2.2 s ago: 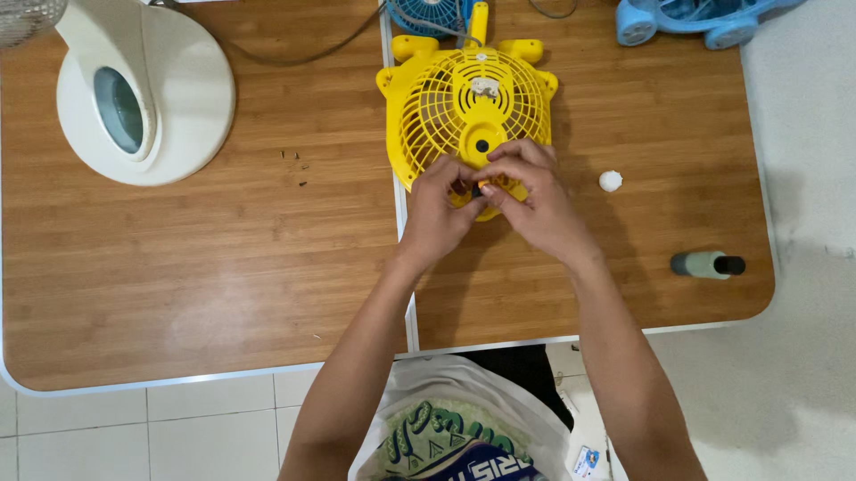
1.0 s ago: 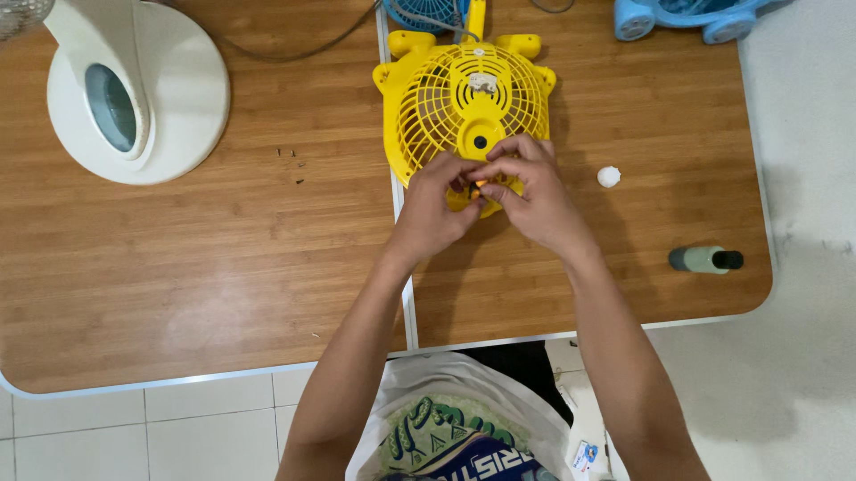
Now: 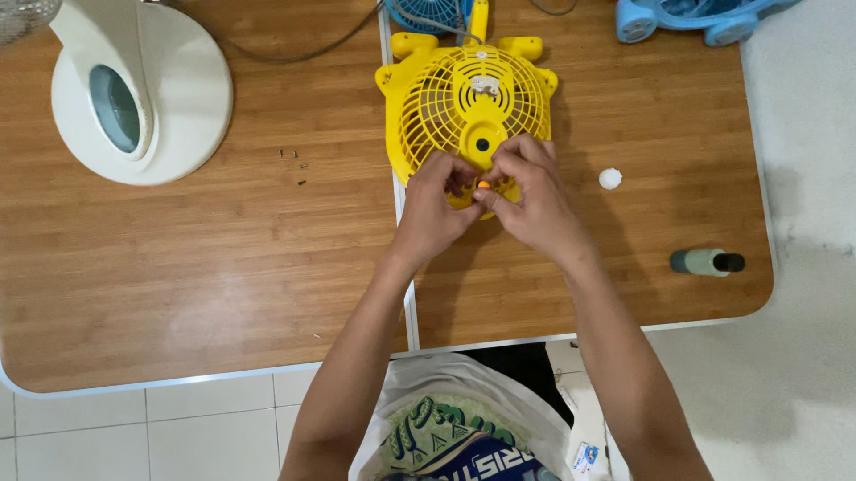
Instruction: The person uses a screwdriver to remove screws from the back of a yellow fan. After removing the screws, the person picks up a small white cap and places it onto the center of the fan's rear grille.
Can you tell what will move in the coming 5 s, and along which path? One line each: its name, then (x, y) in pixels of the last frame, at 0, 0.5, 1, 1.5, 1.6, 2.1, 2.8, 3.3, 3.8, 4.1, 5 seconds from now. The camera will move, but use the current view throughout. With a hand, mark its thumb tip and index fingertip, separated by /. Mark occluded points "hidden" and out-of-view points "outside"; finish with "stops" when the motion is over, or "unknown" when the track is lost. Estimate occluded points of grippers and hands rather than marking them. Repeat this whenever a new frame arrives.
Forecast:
yellow plastic fan: (468, 123) (465, 122) (468, 126) (466, 124) (466, 125) (468, 124) (467, 123) (467, 123) (467, 127) (461, 132) (429, 142)
black and orange screwdriver: (483, 187) (477, 191) (487, 188) (484, 183) (484, 185) (485, 185) (480, 185) (484, 185) (420, 161) (406, 160) (367, 177)
left hand: (488, 196)/(470, 177) (494, 199)/(469, 180) (493, 206)/(472, 185) (480, 199)/(476, 178) (478, 202)/(475, 178) (480, 204)/(473, 179) (472, 204)/(478, 173) (477, 196)/(478, 176) (430, 168)/(425, 151) (410, 166)/(404, 148) (380, 180)/(364, 164)
right hand: (477, 196)/(492, 182) (481, 194)/(471, 180) (481, 194)/(491, 180) (476, 197)/(499, 196) (480, 197)/(497, 185) (484, 193)/(479, 177) (466, 191)/(489, 188) (470, 180)/(496, 185) (500, 169)/(522, 114) (479, 192)/(510, 136) (484, 174)/(508, 119)

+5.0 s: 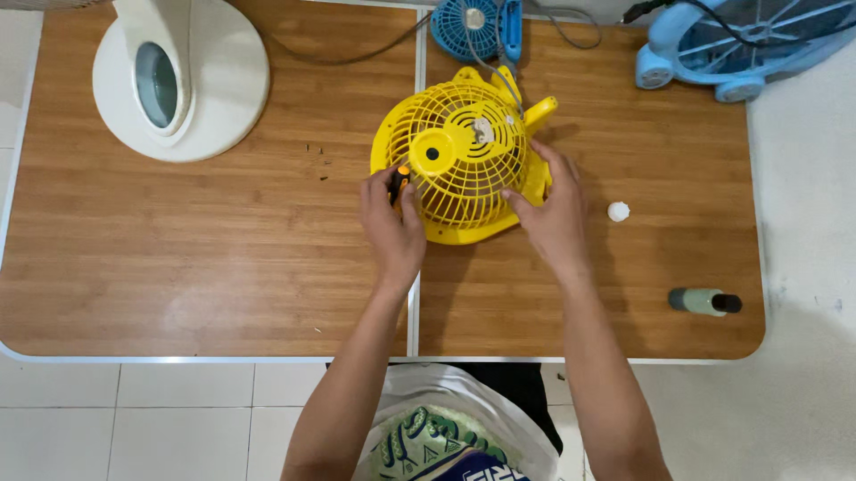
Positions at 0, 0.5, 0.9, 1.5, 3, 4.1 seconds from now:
black and orange screwdriver: (397, 183) (392, 148) (389, 146) (322, 193) (337, 204) (520, 172)
left hand: (409, 187)/(396, 170) (400, 152)/(393, 136) (399, 148)/(390, 134) (322, 202)/(317, 180) (346, 210)/(338, 190) (521, 188)/(524, 159)
right hand: (507, 192)/(535, 144) (489, 191)/(529, 149) (488, 188)/(525, 147) (372, 209)/(368, 199) (390, 222)/(384, 216) (520, 224)/(517, 215)

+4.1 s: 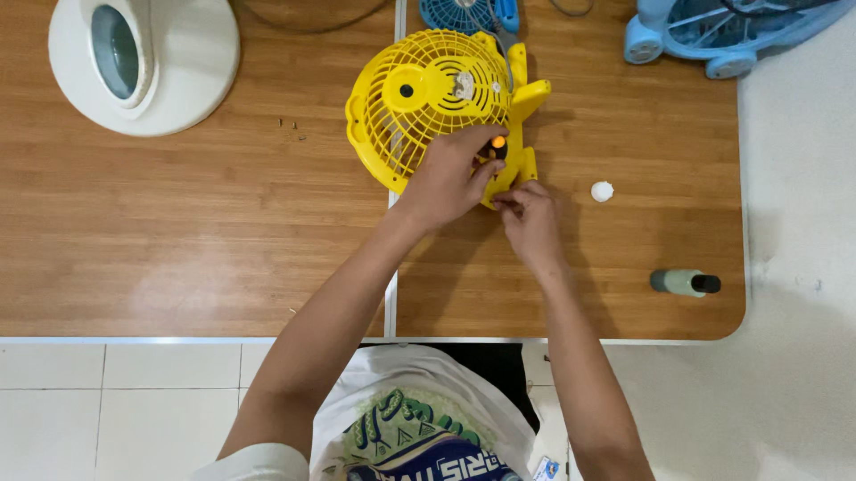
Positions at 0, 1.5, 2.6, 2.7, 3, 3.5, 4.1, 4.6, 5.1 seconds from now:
black and orange screwdriver: (496, 150) (509, 178) (509, 186) (509, 187) (510, 189) (509, 185) (525, 188) (522, 175) (524, 176)
left hand: (498, 166)/(501, 135) (504, 194)/(515, 167) (500, 194)/(522, 176) (500, 196)/(521, 176) (501, 199)/(520, 179) (499, 197)/(521, 178) (507, 199)/(540, 176) (538, 181)/(521, 165) (530, 180)/(542, 163)
right hand: (501, 205)/(497, 196) (497, 208)/(499, 201) (496, 206)/(502, 202) (498, 206)/(503, 204) (498, 204)/(504, 205) (497, 208)/(503, 204) (518, 206)/(515, 202) (506, 199)/(511, 183) (516, 202)/(514, 184)

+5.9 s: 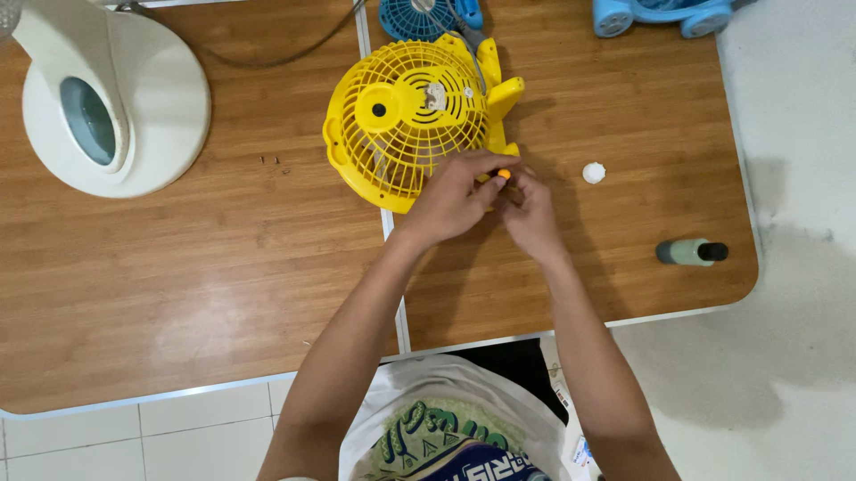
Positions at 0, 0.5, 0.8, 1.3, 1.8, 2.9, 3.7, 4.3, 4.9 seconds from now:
left hand: (500, 181)/(516, 162) (507, 185)/(494, 167) (497, 187)/(506, 168) (510, 185)/(495, 169) (507, 187)/(503, 176) (503, 184)/(502, 172) (500, 184)/(507, 168) (496, 183)/(503, 169) (496, 184)/(497, 173)

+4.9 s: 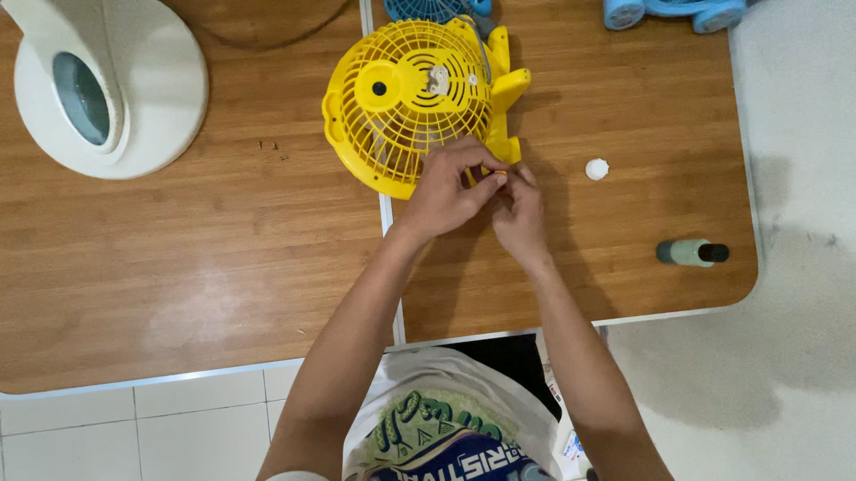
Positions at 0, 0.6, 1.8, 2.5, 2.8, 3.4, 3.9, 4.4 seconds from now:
right hand: (501, 195)/(487, 173) (489, 195)/(483, 174) (492, 191)/(482, 175) (487, 190)/(483, 184) (490, 192)/(482, 185) (484, 190)/(481, 190) stops

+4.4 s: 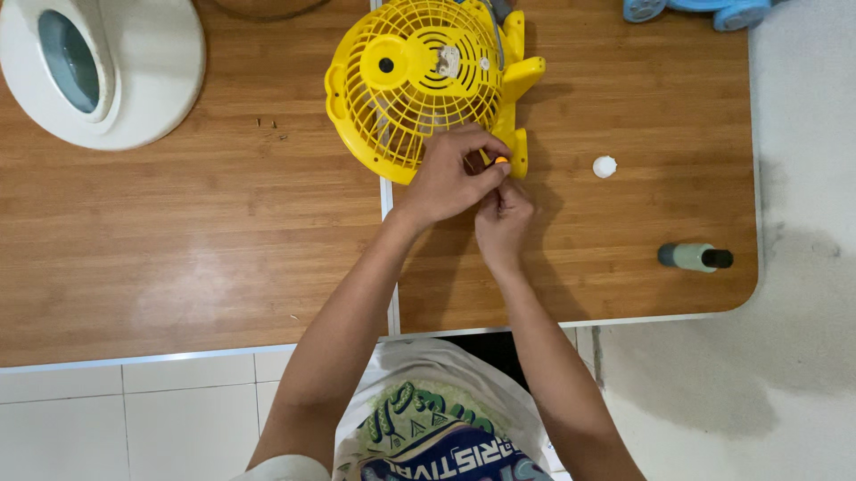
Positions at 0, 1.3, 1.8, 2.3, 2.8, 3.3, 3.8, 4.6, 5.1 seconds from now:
black and orange screwdriver: (500, 163) (497, 160) (451, 154) (293, 172) (297, 178) (292, 178) (298, 176) (525, 101) (571, 115)
left hand: (503, 169)/(503, 155) (501, 166)/(508, 152) (461, 167)/(459, 137) (271, 150)/(270, 147) (282, 160)/(275, 155) (279, 160)/(271, 153) (278, 154)/(275, 149) (541, 109)/(529, 77) (578, 130)/(580, 94)
right hand: (492, 181)/(485, 178) (481, 175)/(480, 169) (463, 180)/(465, 163) (330, 184)/(323, 164) (291, 139)/(285, 128) (293, 128)/(295, 130) (298, 164)/(282, 157) (552, 136)/(554, 122) (541, 164)/(544, 156)

